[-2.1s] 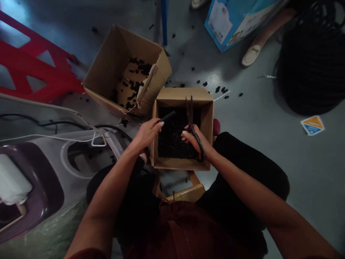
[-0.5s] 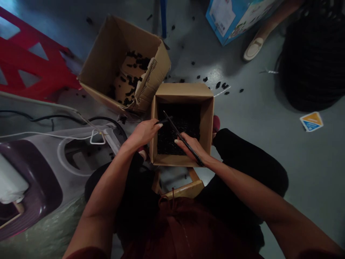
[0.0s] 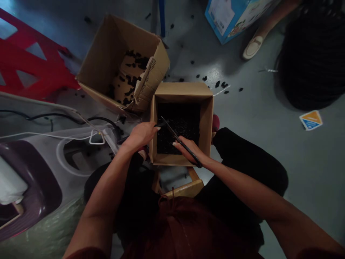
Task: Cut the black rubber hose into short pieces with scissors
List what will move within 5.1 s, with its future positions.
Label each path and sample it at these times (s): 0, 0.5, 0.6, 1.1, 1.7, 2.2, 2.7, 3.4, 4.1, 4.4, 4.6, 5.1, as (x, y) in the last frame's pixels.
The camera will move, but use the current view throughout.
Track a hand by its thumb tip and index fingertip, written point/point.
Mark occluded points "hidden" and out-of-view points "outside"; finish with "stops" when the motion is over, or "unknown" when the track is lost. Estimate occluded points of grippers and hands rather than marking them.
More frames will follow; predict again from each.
large black-handled scissors: (179, 140) (179, 139) (179, 138) (179, 133) (178, 137) (177, 137) (179, 138) (179, 138) (178, 140) (178, 141) (179, 141) (190, 123)
long black rubber hose: (160, 125) (161, 128) (161, 128) (160, 115) (162, 120) (163, 120) (165, 123) (164, 123) (161, 126) (162, 128) (164, 125) (166, 121)
left hand: (158, 128)/(155, 130) (160, 131)/(158, 133) (160, 130)/(158, 132) (159, 118)/(163, 118) (161, 123)/(164, 120) (162, 125)/(165, 121) (165, 127)/(167, 126) (163, 125)/(165, 125) (161, 129)/(162, 127) (161, 130)/(163, 129) (163, 128)/(164, 123) (164, 128)/(169, 120)
right hand: (174, 144)/(178, 147) (174, 143)/(178, 145) (174, 142)/(178, 145) (174, 140)/(176, 137) (172, 144)/(174, 139) (172, 145)/(174, 139) (174, 143)/(175, 141) (174, 142)/(177, 144) (174, 145)/(177, 147) (173, 145)/(176, 148) (173, 143)/(177, 147) (178, 131)/(183, 125)

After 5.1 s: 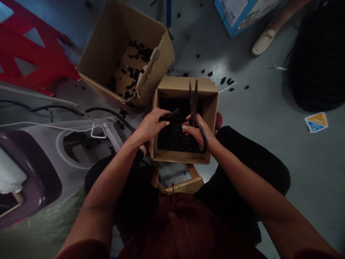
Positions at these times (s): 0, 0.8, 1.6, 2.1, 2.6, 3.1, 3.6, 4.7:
large black-handled scissors: (195, 119) (203, 108) (182, 129) (183, 129) (182, 129) (182, 129) (181, 130) (180, 134)
long black rubber hose: (169, 116) (174, 114) (165, 109) (165, 111) (164, 112) (163, 112) (163, 116) (162, 121)
left hand: (167, 123)/(172, 115) (172, 117)/(174, 116) (164, 112)/(167, 110) (164, 115)/(167, 111) (162, 116)/(165, 114) (161, 116)/(163, 113) (160, 119)/(163, 119) (158, 122)/(159, 120)
right hand: (182, 127)/(186, 121) (191, 111)/(195, 109) (174, 134)/(176, 130) (175, 132)/(176, 131) (176, 132)/(178, 134) (175, 133)/(179, 136) (175, 134)/(178, 136) (175, 136)/(179, 140)

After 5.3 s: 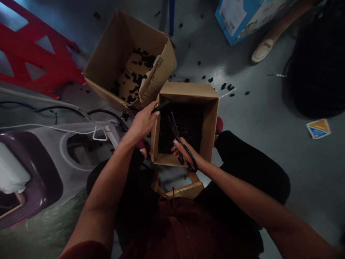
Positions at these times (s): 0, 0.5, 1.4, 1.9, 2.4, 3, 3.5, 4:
large black-handled scissors: (180, 142) (179, 139) (182, 135) (183, 133) (183, 133) (182, 134) (182, 134) (195, 122)
long black rubber hose: (160, 107) (157, 106) (167, 117) (167, 118) (168, 119) (165, 119) (165, 120) (174, 128)
left hand: (157, 112)/(160, 104) (156, 111)/(160, 107) (165, 120)/(169, 118) (166, 121)/(170, 121) (166, 122)/(169, 122) (164, 122)/(167, 122) (164, 123)/(167, 122) (171, 130)/(175, 127)
right hand: (174, 142)/(174, 144) (173, 143)/(174, 139) (175, 139)/(176, 134) (175, 137)/(176, 134) (177, 136)/(178, 139) (176, 138)/(179, 141) (177, 136)/(179, 140) (182, 129)/(187, 124)

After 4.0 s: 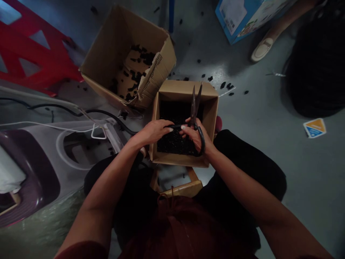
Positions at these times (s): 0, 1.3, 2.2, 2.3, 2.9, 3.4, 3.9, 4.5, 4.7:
large black-handled scissors: (195, 121) (183, 130) (183, 131) (183, 131) (182, 131) (182, 134) (182, 136) (181, 134) (180, 132)
long black rubber hose: (173, 127) (165, 112) (164, 113) (164, 114) (163, 116) (161, 117) (163, 117) (161, 108) (163, 111)
left hand: (171, 128)/(175, 125) (163, 115)/(166, 113) (162, 117)/(164, 119) (162, 117)/(164, 119) (160, 119)/(162, 122) (158, 120)/(159, 122) (159, 119)/(161, 120) (160, 112)/(162, 112) (162, 114)/(164, 113)
right hand: (181, 127)/(186, 122) (175, 136)/(176, 132) unknown

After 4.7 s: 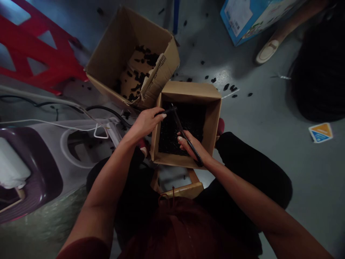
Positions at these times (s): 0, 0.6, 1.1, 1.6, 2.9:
long black rubber hose: (166, 112) (171, 119) (171, 120) (170, 120) (165, 113)
left hand: (165, 115)/(167, 114) (171, 122)/(173, 123) (171, 123)/(172, 126) (169, 122)/(169, 126) (163, 119)/(167, 112)
right hand: (178, 138)/(177, 135) (178, 138)/(178, 133) (180, 136)/(181, 138) (178, 138)/(182, 140) (178, 138)/(179, 140)

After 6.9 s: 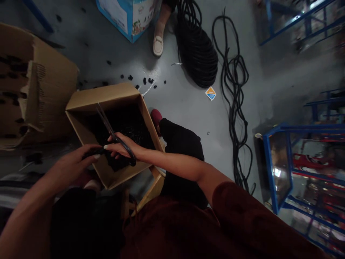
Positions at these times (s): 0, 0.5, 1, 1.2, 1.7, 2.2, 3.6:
large black-handled scissors: (115, 138) (107, 131) (111, 128) (103, 148) (100, 152) (102, 150) (105, 154)
long black rubber hose: (98, 152) (92, 149) (64, 141) (47, 141) (51, 142) (60, 144) (71, 149)
left hand: (97, 154)/(100, 149) (92, 154)/(96, 148) (60, 151)/(71, 144) (43, 150)/(58, 144) (49, 150)/(62, 137) (57, 152)/(70, 139) (67, 155)/(77, 146)
right hand: (99, 147)/(108, 141) (98, 145)/(102, 135) (97, 136)/(105, 132) (93, 158)/(100, 150) (93, 164)/(97, 155) (94, 163)/(100, 154) (101, 163)/(108, 162)

